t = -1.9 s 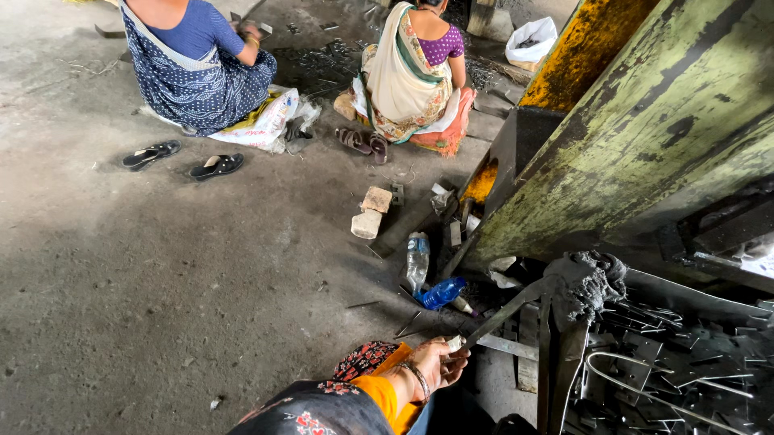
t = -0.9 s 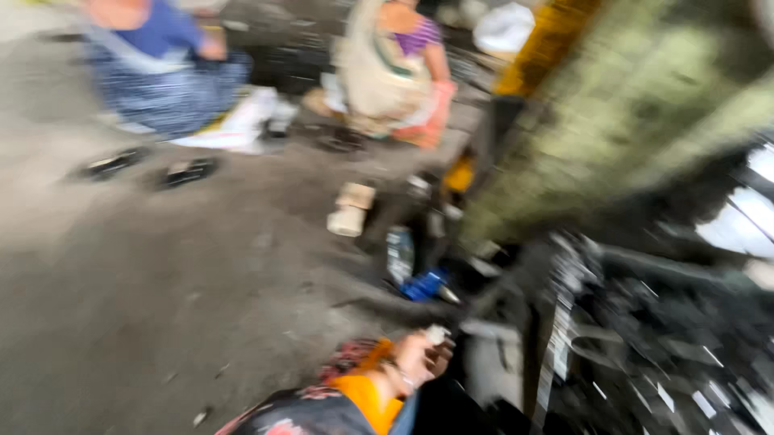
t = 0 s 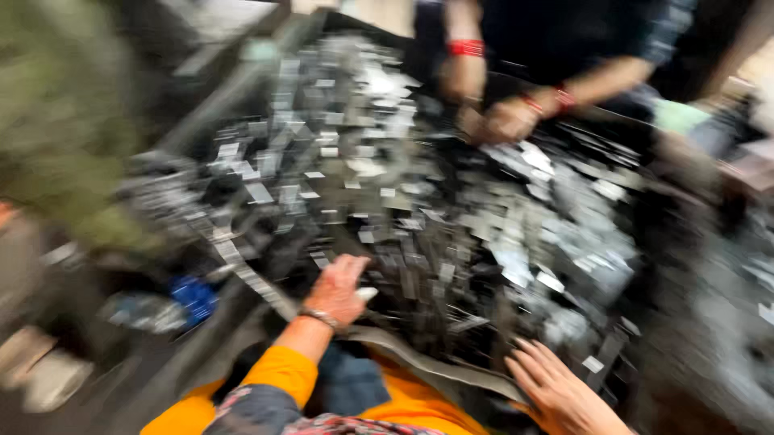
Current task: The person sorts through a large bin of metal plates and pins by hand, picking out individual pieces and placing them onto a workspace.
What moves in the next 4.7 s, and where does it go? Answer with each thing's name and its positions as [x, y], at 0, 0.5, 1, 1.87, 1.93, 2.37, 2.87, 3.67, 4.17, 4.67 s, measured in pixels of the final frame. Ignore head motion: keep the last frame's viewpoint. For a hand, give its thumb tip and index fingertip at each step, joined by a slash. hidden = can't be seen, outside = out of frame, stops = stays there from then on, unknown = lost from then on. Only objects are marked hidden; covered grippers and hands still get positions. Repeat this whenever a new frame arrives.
notched steel hinge plate: hidden hidden [373, 253] [400, 275] [399, 273] [336, 274] [361, 298] [397, 283] outside [708, 320]
notched steel hinge plate: hidden hidden hidden [545, 322] [547, 320] [567, 293] [501, 314] [417, 285] outside [723, 322]
thin steel pin: hidden hidden hidden hidden hidden [348, 283] [392, 303] hidden hidden hidden
left hand: [366, 289]/[368, 261] [363, 275]/[378, 256] [335, 223]/[340, 222] [386, 277]/[385, 269] [381, 273]/[380, 267] [327, 258]/[334, 255] [397, 303]/[406, 290] [420, 322]/[445, 308] [355, 240]/[350, 213] [399, 287]/[407, 271]
right hand: [518, 401]/[512, 356] [564, 401]/[596, 345] [575, 359]/[575, 341] [555, 319]/[556, 307] [551, 319]/[554, 310] [605, 297]/[596, 283] [503, 299]/[488, 269] [446, 324]/[431, 285] outside [486, 354]/[463, 318]

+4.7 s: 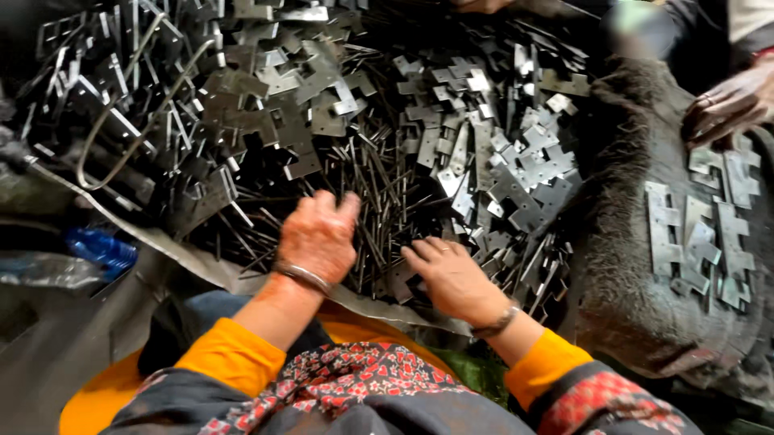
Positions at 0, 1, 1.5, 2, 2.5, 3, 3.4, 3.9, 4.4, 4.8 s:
notched steel hinge plate: hidden [369, 243] [368, 204] [397, 212] [709, 195] hidden hidden hidden hidden hidden
notched steel hinge plate: hidden [479, 244] [492, 243] [422, 227] [711, 198] hidden hidden hidden hidden hidden
notched steel hinge plate: hidden hidden hidden hidden [248, 166] [325, 205] [362, 245] [344, 205] [369, 254] [666, 210]
notched steel hinge plate: hidden hidden hidden hidden hidden hidden [463, 238] [476, 245] [375, 258] [668, 213]
notched steel hinge plate: hidden hidden hidden hidden hidden hidden [296, 218] [296, 218] [296, 218] [351, 204]
left hand: [335, 223]/[342, 203] [369, 243]/[375, 243] [362, 216]/[369, 202] [414, 265]/[414, 222] [248, 197]/[238, 183] [311, 203]/[306, 189] [352, 244]/[359, 239] [375, 216]/[378, 202] [383, 251]/[404, 252] [341, 231]/[329, 211]
right hand: [436, 280]/[409, 247] [495, 260]/[485, 240] [494, 230]/[488, 214] [443, 263]/[427, 222] [687, 226]/[718, 188] [464, 268]/[439, 239] [476, 248]/[472, 250] [482, 254]/[479, 238] [390, 304]/[367, 257] [639, 225]/[653, 188]

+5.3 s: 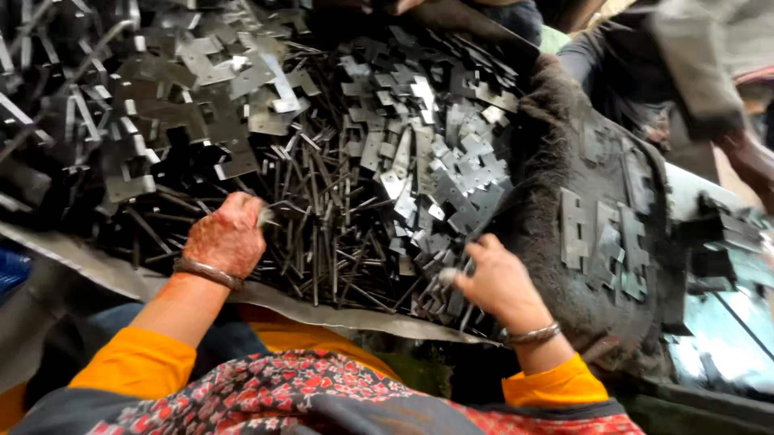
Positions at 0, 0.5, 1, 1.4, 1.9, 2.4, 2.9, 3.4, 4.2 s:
notched steel hinge plate: [259, 215] [186, 226] [305, 245] [245, 268] [292, 293] [435, 230] hidden hidden hidden
notched steel hinge plate: hidden hidden [459, 246] [420, 238] [324, 280] [426, 238] hidden hidden hidden
thin steel pin: hidden hidden hidden [288, 220] [307, 255] hidden hidden hidden hidden
notched steel hinge plate: hidden hidden hidden hidden hidden hidden [210, 201] [262, 208] [290, 268]
notched steel hinge plate: hidden hidden hidden hidden hidden hidden hidden [479, 277] [410, 273]
left hand: [266, 220]/[262, 219] [246, 214]/[240, 181] [293, 263]/[298, 239] [267, 272]/[295, 240] [294, 250]/[324, 235] [271, 275]/[255, 220] [221, 231]/[211, 212] [288, 251]/[284, 225] [305, 257]/[322, 239]
right hand: [460, 279]/[476, 257] [462, 259]/[466, 253] [467, 255]/[460, 227] [415, 260]/[411, 229] [335, 273]/[309, 255] [444, 254]/[438, 219] [557, 247]/[558, 224] [477, 288]/[477, 254] [415, 260]/[403, 254]

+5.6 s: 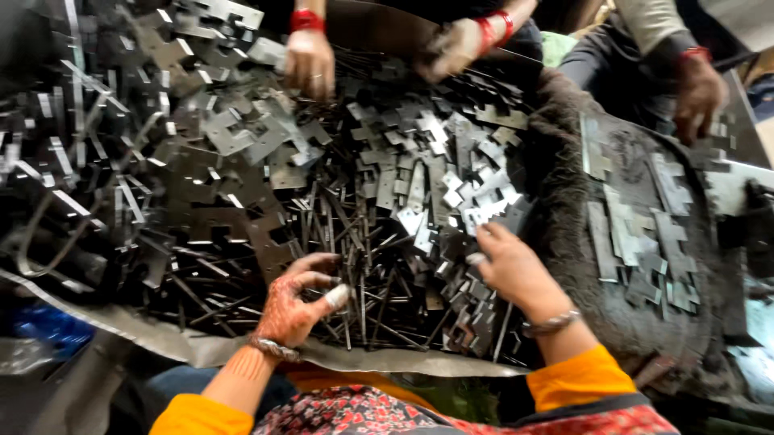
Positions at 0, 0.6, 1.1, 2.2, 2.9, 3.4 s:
notched steel hinge plate: hidden [340, 301] [336, 296] [321, 297] [368, 289] [536, 235]
notched steel hinge plate: hidden [459, 259] [462, 281] [425, 283] [388, 292] [538, 239]
left hand: [333, 289]/[333, 286] [350, 305]/[358, 298] [336, 299]/[345, 287] [339, 283]/[338, 258] [334, 291]/[316, 263] [272, 283]/[261, 244]
right hand: [485, 259]/[486, 230] [468, 269]/[463, 254] [470, 256]/[459, 245] [433, 278]/[425, 243] [398, 303]/[383, 259] [550, 261]/[558, 218]

